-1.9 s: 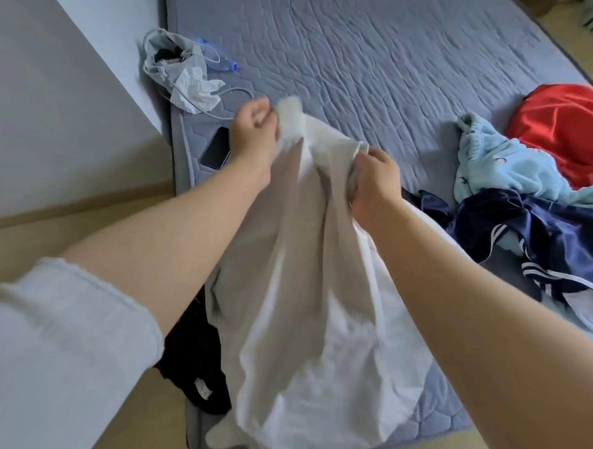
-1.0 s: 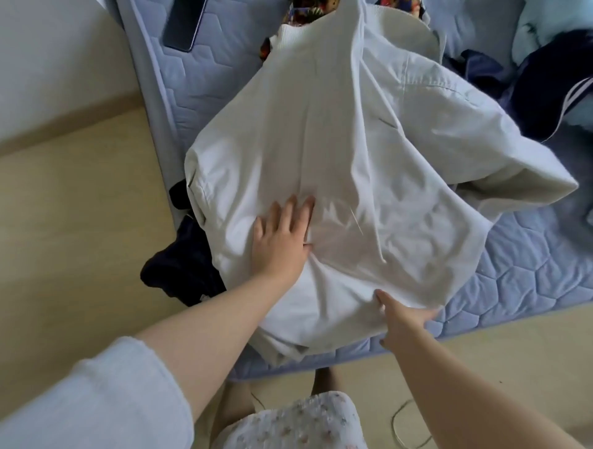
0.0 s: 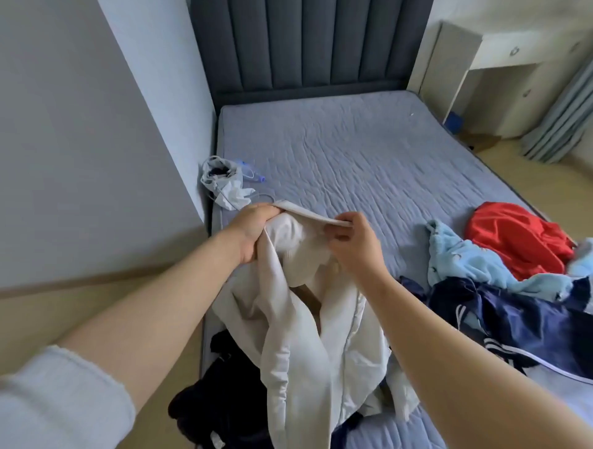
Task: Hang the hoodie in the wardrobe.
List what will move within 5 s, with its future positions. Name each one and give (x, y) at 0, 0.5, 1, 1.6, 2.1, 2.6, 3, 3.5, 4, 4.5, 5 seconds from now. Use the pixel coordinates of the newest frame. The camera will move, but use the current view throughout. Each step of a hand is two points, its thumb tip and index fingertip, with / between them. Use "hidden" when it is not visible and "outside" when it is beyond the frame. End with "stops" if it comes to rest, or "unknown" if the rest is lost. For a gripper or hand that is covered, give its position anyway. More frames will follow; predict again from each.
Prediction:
cream jacket with dark lettering: (306, 319) (271, 184) (264, 190) (250, 213) (286, 174) (220, 167) (217, 173) (218, 239) (315, 225) (278, 225) (175, 231)
left hand: (280, 211)/(290, 215) outside outside outside (238, 175)/(219, 112) outside outside outside (235, 214)/(250, 130) (156, 7)/(133, 10) (136, 138)/(142, 104)
right hand: (331, 238)/(334, 217) (378, 122)/(431, 46) outside outside outside (421, 46)/(421, 59) (380, 81)/(375, 79) (124, 134)/(144, 24) outside (291, 84)/outside (132, 36)/(102, 30)

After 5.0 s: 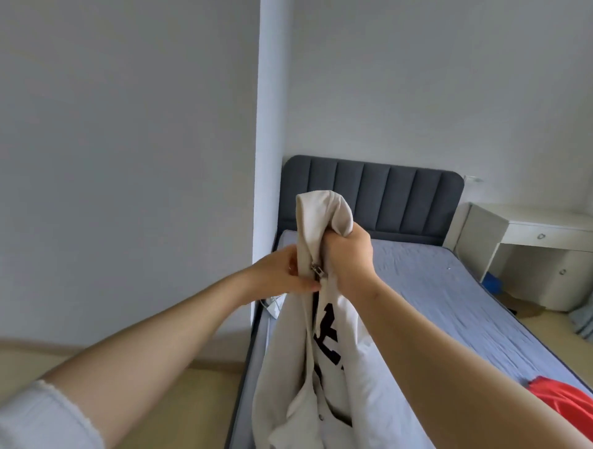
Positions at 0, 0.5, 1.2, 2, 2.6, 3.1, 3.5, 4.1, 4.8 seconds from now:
cream jacket with dark lettering: (324, 338) (206, 289) outside hidden outside hidden hidden hidden hidden
left hand: (323, 284)/(322, 265) (153, 255)/(163, 258) outside unknown
right hand: (330, 238)/(323, 237) (209, 160)/(202, 164) outside unknown

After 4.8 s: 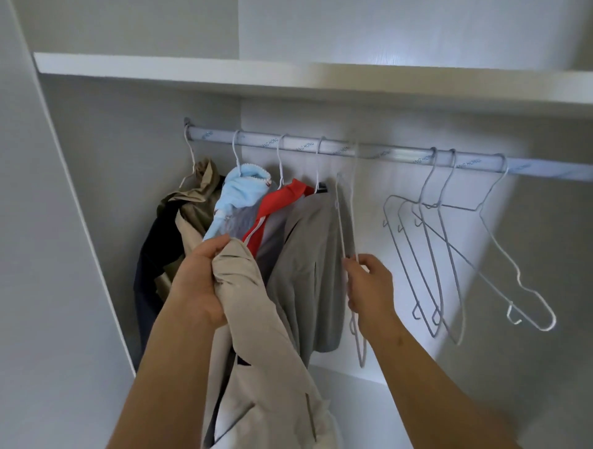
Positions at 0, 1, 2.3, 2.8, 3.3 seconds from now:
cream jacket with dark lettering: (264, 356) outside outside outside outside
white wire hanger: (350, 255) outside outside outside outside
left hand: (233, 233)/(243, 240) (172, 419)/outside (130, 430)/outside (110, 433)/outside outside
right hand: (346, 258)/(342, 263) outside outside outside outside

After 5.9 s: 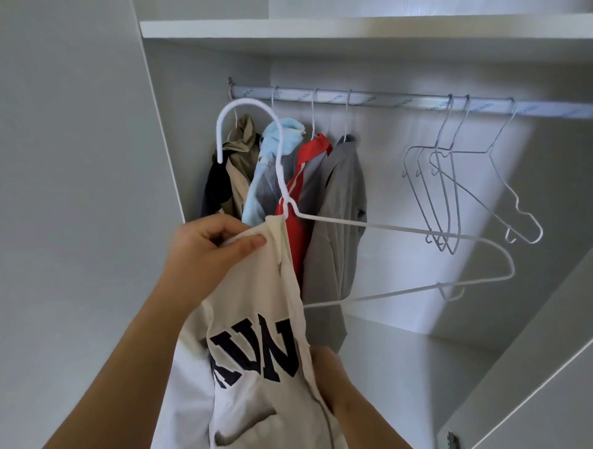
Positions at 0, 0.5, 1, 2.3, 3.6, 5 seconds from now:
cream jacket with dark lettering: (255, 343) (226, 335) (252, 334) (263, 321) (303, 334) (358, 358)
white wire hanger: (310, 227) (222, 214) (229, 212) (272, 205) (303, 257) (406, 274)
left hand: (266, 239)/(262, 238) (169, 222)/(159, 227) (175, 224)/(156, 229) (221, 212)/(207, 217) (278, 245)/(281, 248) (343, 274)/(330, 276)
right hand: (297, 357)/(289, 367) (334, 271)/(338, 285) (348, 267)/(358, 273) (312, 212)/(301, 221) (338, 252)/(348, 264) (415, 245)/(421, 276)

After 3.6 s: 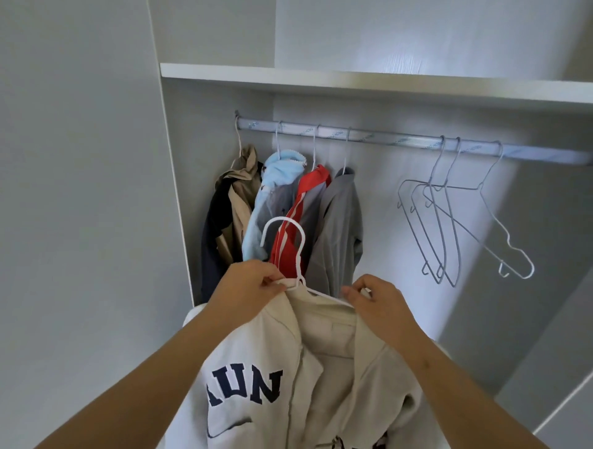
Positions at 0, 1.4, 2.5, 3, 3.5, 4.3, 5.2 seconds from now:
cream jacket with dark lettering: (306, 370) (362, 397) (429, 370) (390, 250) (365, 232) (359, 277) (345, 315)
white wire hanger: (306, 289) (408, 309) (442, 306) (412, 178) (386, 171) stops
left hand: (282, 276)/(285, 279) (346, 309)/(334, 310) (375, 268)/(370, 277) (358, 190)/(356, 192) (345, 193)/(345, 187) (341, 235)/(341, 222) outside
right hand: (341, 284)/(350, 297) (417, 280)/(423, 312) (451, 302)/(444, 308) (409, 189)/(402, 188) (379, 181)/(382, 178) (364, 237)/(369, 229) outside

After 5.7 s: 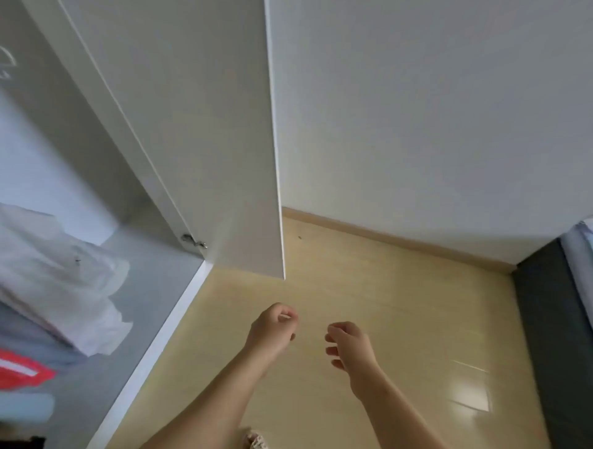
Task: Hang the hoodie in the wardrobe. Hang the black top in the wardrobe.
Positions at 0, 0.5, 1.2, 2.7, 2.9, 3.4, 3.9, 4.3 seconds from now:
left hand: (293, 317)/(299, 316) outside outside outside outside outside outside outside
right hand: (329, 332)/(325, 331) outside outside outside outside outside outside unknown

